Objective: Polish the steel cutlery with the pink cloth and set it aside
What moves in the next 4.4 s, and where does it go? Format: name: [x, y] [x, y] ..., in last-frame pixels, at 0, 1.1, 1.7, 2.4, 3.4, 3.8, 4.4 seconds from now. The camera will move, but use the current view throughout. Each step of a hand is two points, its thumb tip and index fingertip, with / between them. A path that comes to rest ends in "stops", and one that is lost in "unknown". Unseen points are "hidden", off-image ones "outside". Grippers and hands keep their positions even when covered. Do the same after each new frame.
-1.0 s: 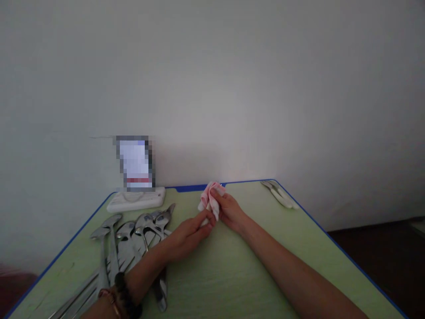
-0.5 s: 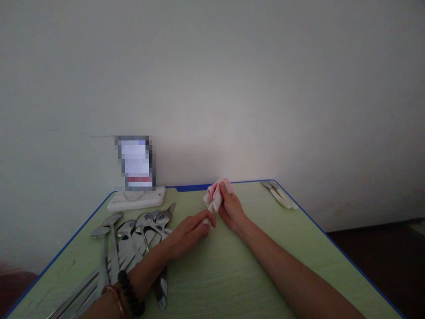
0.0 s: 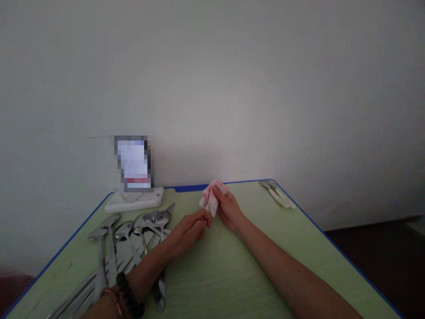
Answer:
left hand: [206, 221]/[208, 227] [209, 221]/[216, 224] [208, 221]/[209, 229] [204, 211]/[209, 203] [207, 210]/[206, 207] [207, 211]/[206, 210] [205, 210]/[205, 204]
right hand: [215, 186]/[211, 190] [222, 182]/[217, 186] [216, 185]/[212, 191] [221, 182]/[216, 186] [216, 186]/[213, 188] [222, 181]/[216, 185] [221, 182]/[215, 185]

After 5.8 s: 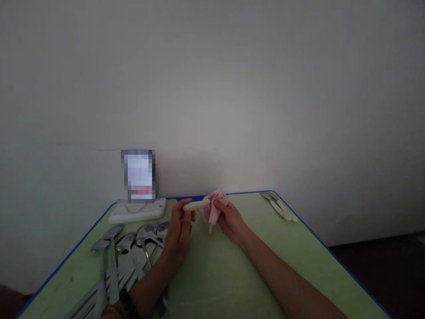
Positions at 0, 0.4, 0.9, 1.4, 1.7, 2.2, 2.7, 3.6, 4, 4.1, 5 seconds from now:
white-handled steel fork: [203, 204] [205, 215] [208, 219] [214, 214] [212, 213] [212, 214] [211, 224] [213, 222] [208, 218] stops
left hand: [189, 209]/[189, 201] [201, 220]/[203, 215] [207, 228]/[206, 214] [212, 226]/[210, 228] [210, 227]/[205, 240] [211, 228]/[207, 241] [213, 235]/[207, 248] [214, 234]/[212, 236] [207, 220]/[204, 240] [207, 220]/[203, 239] [211, 228]/[206, 243]
right hand: [214, 201]/[212, 196] [217, 207]/[216, 203] [215, 198]/[213, 201] [231, 189]/[216, 195] [228, 191]/[214, 195] [222, 193]/[215, 195] [213, 199]/[212, 204] [217, 195]/[215, 202] [215, 203]/[214, 199] [215, 202]/[215, 199] [214, 199]/[213, 200]

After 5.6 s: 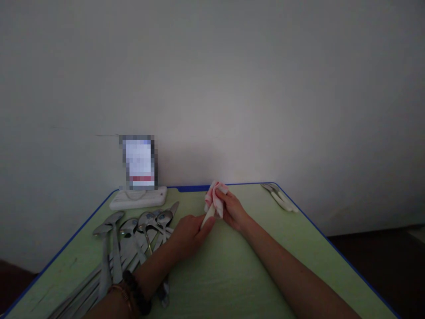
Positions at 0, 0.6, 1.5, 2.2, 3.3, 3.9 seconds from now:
white-handled steel fork: [211, 212] [211, 214] [212, 206] [213, 204] [215, 206] [214, 202]
left hand: [213, 218]/[205, 233] [214, 220]/[206, 236] [210, 214]/[210, 202] [211, 219]/[211, 201] stops
right hand: [215, 189]/[214, 190] [214, 191]/[214, 191] [223, 183]/[219, 184] [226, 182]/[216, 188] [222, 185]/[216, 189] [220, 190]/[218, 193]

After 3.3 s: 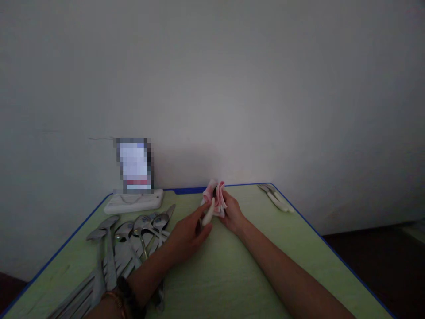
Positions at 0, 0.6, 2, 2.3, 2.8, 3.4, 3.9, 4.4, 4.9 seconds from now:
left hand: [210, 224]/[210, 203] [210, 223]/[209, 200] [205, 218]/[209, 199] [205, 219]/[208, 210] [206, 217]/[206, 214] [206, 217]/[206, 216] [206, 216]/[206, 218] [211, 229]/[213, 217] [210, 229]/[213, 217]
right hand: [219, 185]/[213, 190] [217, 191]/[215, 194] [218, 185]/[211, 190] [216, 186]/[211, 191] [213, 197]/[212, 193] [214, 192]/[212, 190] [214, 189]/[212, 188] [217, 185]/[211, 189] [214, 187]/[210, 193]

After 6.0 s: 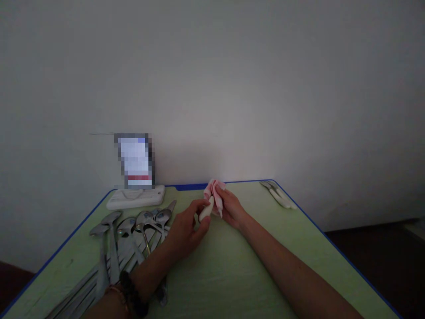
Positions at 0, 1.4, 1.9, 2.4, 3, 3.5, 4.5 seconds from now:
left hand: [207, 216]/[208, 204] [209, 216]/[209, 208] [208, 217]/[210, 207] [211, 218]/[215, 212] [204, 211]/[207, 207] [208, 217]/[212, 212] [211, 219]/[216, 206]
right hand: [215, 185]/[211, 189] [227, 177]/[213, 190] [214, 186]/[212, 193] [216, 184]/[212, 193] [223, 183]/[217, 181] [214, 188]/[211, 190] [214, 187]/[211, 190]

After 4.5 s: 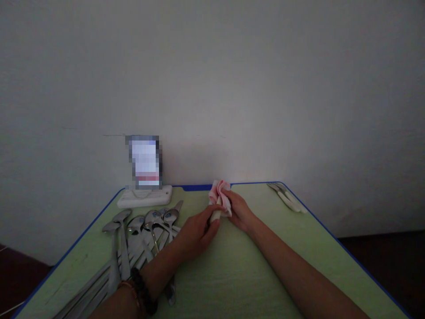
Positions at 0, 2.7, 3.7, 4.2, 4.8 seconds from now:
left hand: [218, 221]/[223, 208] [217, 230]/[224, 214] [214, 230]/[220, 216] [215, 234]/[223, 224] [217, 229]/[220, 209]

